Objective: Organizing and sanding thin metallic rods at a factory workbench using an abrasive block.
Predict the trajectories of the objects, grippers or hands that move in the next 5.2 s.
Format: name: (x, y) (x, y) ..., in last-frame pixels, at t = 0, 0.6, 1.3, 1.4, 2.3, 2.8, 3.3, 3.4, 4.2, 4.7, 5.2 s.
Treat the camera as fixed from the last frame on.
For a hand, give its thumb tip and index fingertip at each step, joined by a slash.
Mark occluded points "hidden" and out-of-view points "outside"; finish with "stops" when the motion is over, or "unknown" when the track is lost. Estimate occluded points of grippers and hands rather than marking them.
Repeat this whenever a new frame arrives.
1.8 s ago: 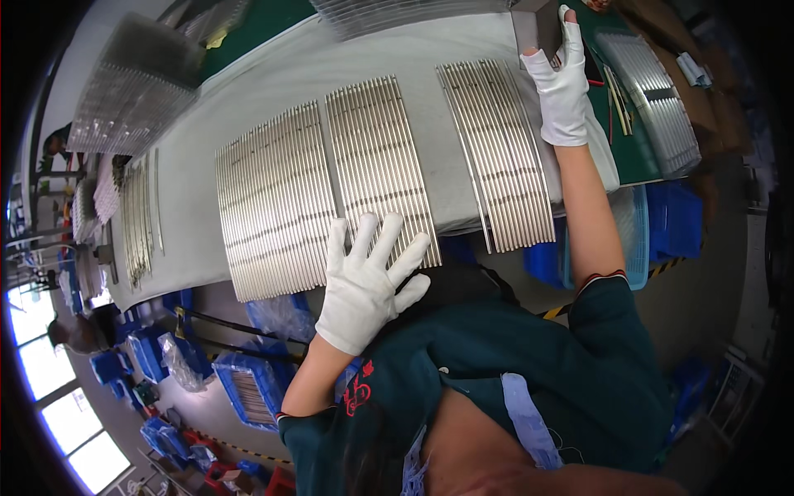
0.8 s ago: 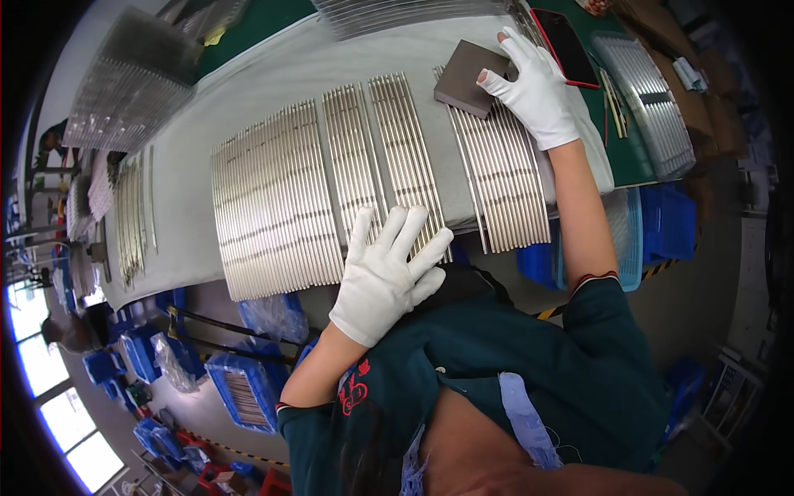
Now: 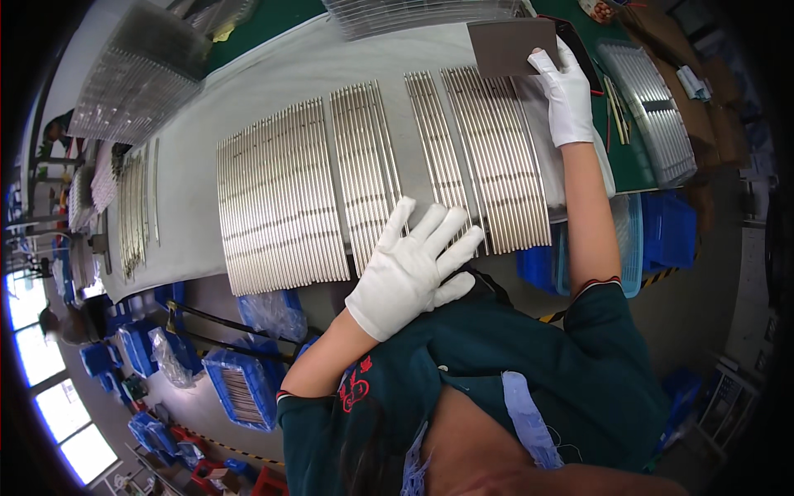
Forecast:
gray-brown abrasive block: (511, 47) (479, 57) (489, 63) (483, 55) (431, 94) (394, 104) (416, 82) (453, 27) (503, 20) (516, 20) (520, 19)
batch of thin shiny metal rods: (382, 171) (379, 176) (374, 177) (374, 177) (370, 179) (369, 182) (372, 180) (373, 180) (385, 172) (390, 170) (374, 175)
left hand: (460, 279)/(465, 231) (441, 259)/(440, 215) (436, 245)/(431, 221) (437, 248)/(430, 225) (461, 262)/(439, 245) (458, 262)/(436, 246) (447, 264)/(432, 238) (441, 267)/(427, 236) (512, 275)/(521, 211) (477, 269)/(495, 216) (538, 271)/(555, 214)
right hand: (525, 47)/(541, 31) (493, 68)/(520, 28) (500, 79)/(507, 36) (495, 77)/(497, 35) (443, 98)/(422, 61) (420, 106)/(398, 67) (436, 81)/(422, 38) (472, 41)/(482, 2) (499, 23)/outside (514, 17)/(529, 1) (518, 17)/(531, 2)

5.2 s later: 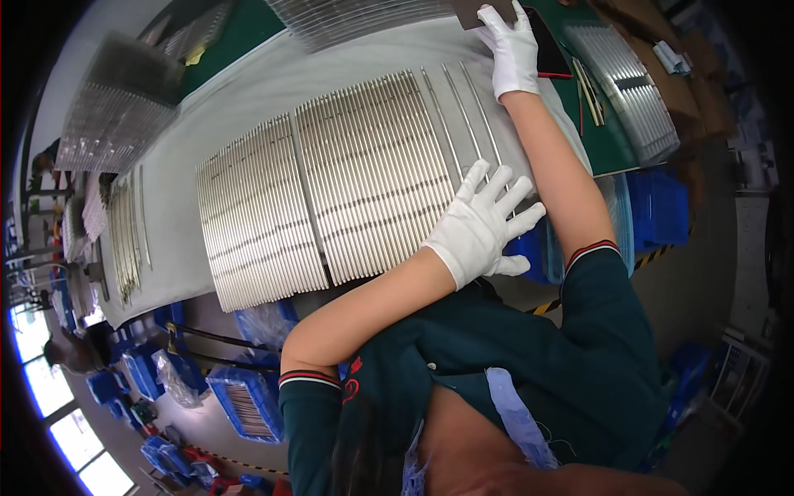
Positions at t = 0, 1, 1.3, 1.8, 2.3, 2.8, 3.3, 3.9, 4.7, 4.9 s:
gray-brown abrasive block: (481, 11) (469, 14) (467, 16) (468, 16) (461, 23) (466, 20) (477, 11) (469, 10) (471, 20) (473, 24)
left hand: (521, 263)/(533, 205) (507, 267)/(525, 228) (469, 276)/(479, 235) (481, 272)/(498, 235) (458, 269)/(473, 232) (438, 277)/(453, 241) (450, 272)/(466, 235) (431, 272)/(441, 235) (430, 278)/(442, 242) (394, 281)/(380, 234)
right hand: (478, 9)/outside (467, 8)/outside (469, 9)/outside (469, 11)/outside (460, 10)/outside (467, 11)/outside (479, 13)/outside (471, 15)/outside stops

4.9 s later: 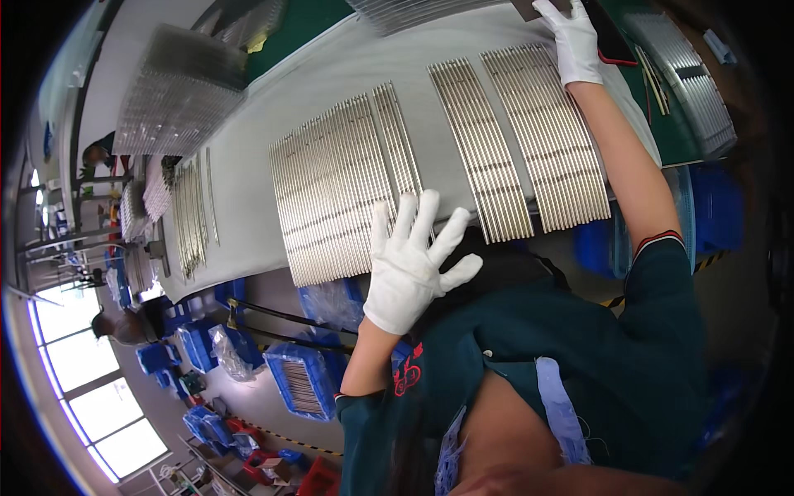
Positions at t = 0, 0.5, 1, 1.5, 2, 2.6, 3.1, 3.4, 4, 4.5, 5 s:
gray-brown abrasive block: (536, 9) (530, 10) (527, 9) outside outside outside (480, 5) (488, 15) stops
left hand: (471, 262)/(460, 213) (485, 264)/(481, 216) (443, 270)/(424, 222) (434, 262)/(399, 221) (475, 269)/(453, 219) (426, 266)/(397, 226) (471, 298)/(468, 289) (456, 322)/(460, 306) (437, 340)/(444, 321) (439, 329)/(443, 309) (440, 322)/(443, 302)
right hand: (534, 0)/outside (528, 4)/outside (526, 5)/outside (537, 3)/outside (537, 3)/outside (533, 3)/outside (490, 20)/outside (512, 83)/(501, 65) (556, 305)/(542, 284) (540, 283)/(532, 267) (537, 283)/(535, 270)

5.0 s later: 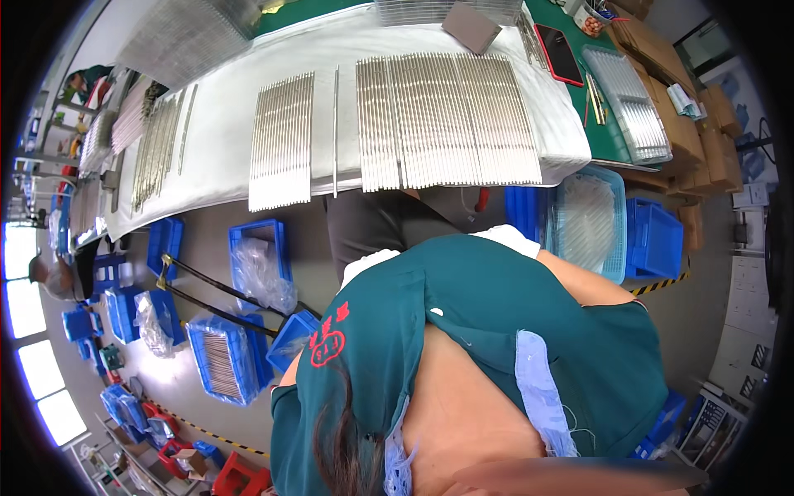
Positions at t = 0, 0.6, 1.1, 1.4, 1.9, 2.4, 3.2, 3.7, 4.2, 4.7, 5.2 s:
gray-brown abrasive block: (471, 27) (471, 27) (471, 27) (471, 27) (476, 31) (488, 17) (515, 17) (511, 19) stops
batch of thin shiny metal rods: (392, 123) (392, 123) (392, 123) (392, 123) (386, 125) (383, 125) (380, 122) (375, 124) (373, 126) (396, 122) (399, 120)
left hand: (376, 283)/(381, 267) (380, 274)/(387, 259) (389, 274)/(396, 260) (370, 264)/(378, 255) (397, 193)/(372, 147) (369, 194)/(343, 148) (370, 209)/(337, 163) (395, 212)/(366, 164) (331, 206)/(301, 168) (295, 186)/(263, 161) (337, 193)/(305, 158)
right hand: (472, 259)/(470, 249) (453, 259)/(451, 251) (481, 264)/(480, 256) (491, 261)/(491, 259) (487, 47)/(506, 16) (498, 34)/(513, 12) (527, 33)/(543, 20) (523, 33)/(537, 21) stops

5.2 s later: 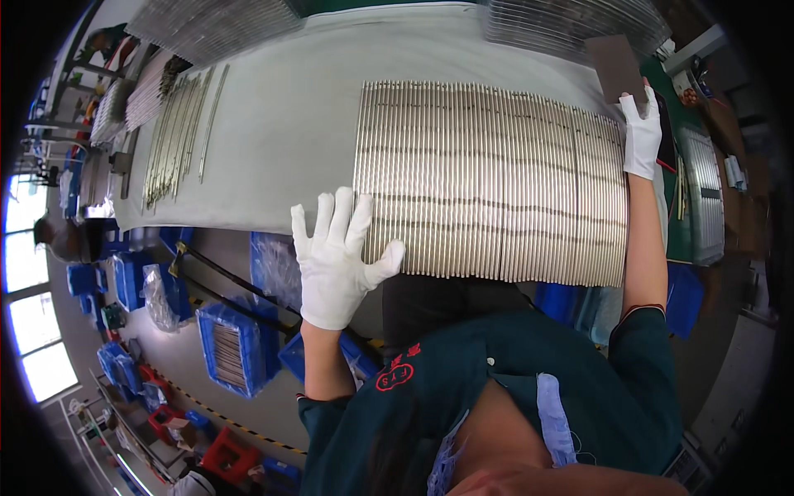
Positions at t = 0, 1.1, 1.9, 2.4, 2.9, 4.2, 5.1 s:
gray-brown abrasive block: (615, 69) (605, 70) (599, 76) (600, 76) (598, 76) stops
left hand: (400, 246)/(366, 198) (428, 274)/(394, 217) (407, 281)/(373, 232) (384, 276)/(348, 232) (446, 289)/(428, 241) (439, 289)/(424, 239) (456, 288)/(456, 237)
right hand: (624, 90)/(637, 77) (614, 92)/(631, 74) (610, 91)/(630, 70) (609, 89)/(630, 69) (606, 89)/(629, 69) (600, 90)/(623, 70) (600, 88)/(622, 67)

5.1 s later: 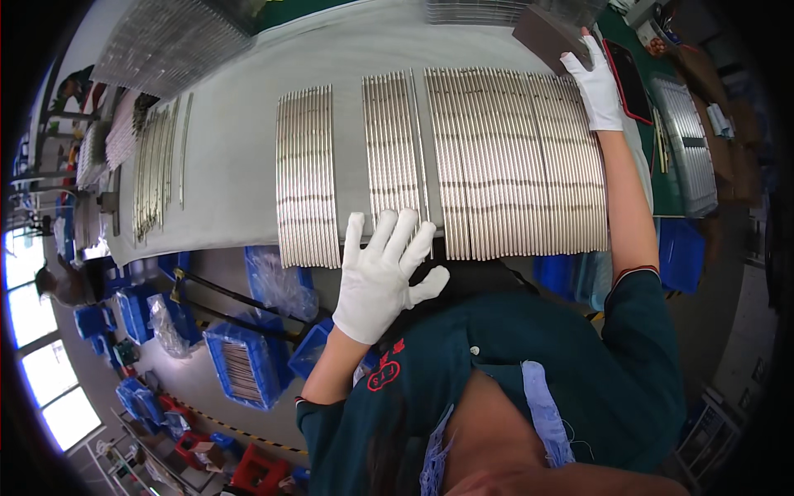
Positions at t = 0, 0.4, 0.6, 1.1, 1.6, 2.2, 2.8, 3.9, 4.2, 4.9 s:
gray-brown abrasive block: (550, 40) (548, 40) (545, 40) (542, 40) (551, 41) (574, 41) (594, 44) (538, 36) stops
batch of thin shiny metal rods: (447, 164) (446, 165) (449, 166) (451, 162) (452, 166) (460, 156) (483, 159) (430, 159) (427, 161) (423, 165)
left hand: (437, 273)/(427, 223) (424, 272)/(419, 230) (423, 266)/(417, 220) (482, 266)/(488, 212) (476, 273)/(477, 211) (489, 267)/(492, 207) (534, 267)/(539, 203) (437, 268)/(418, 209) (379, 269)/(333, 218) (394, 269)/(357, 208)
right hand: (559, 51)/(579, 27) (560, 51)/(580, 25) (559, 56)/(578, 31) (556, 57)/(572, 37) (566, 52)/(578, 36) (596, 44)/(600, 34) (617, 48)/(617, 38) (566, 47)/(568, 26) (553, 40)/(558, 18) (542, 86)/(546, 40)

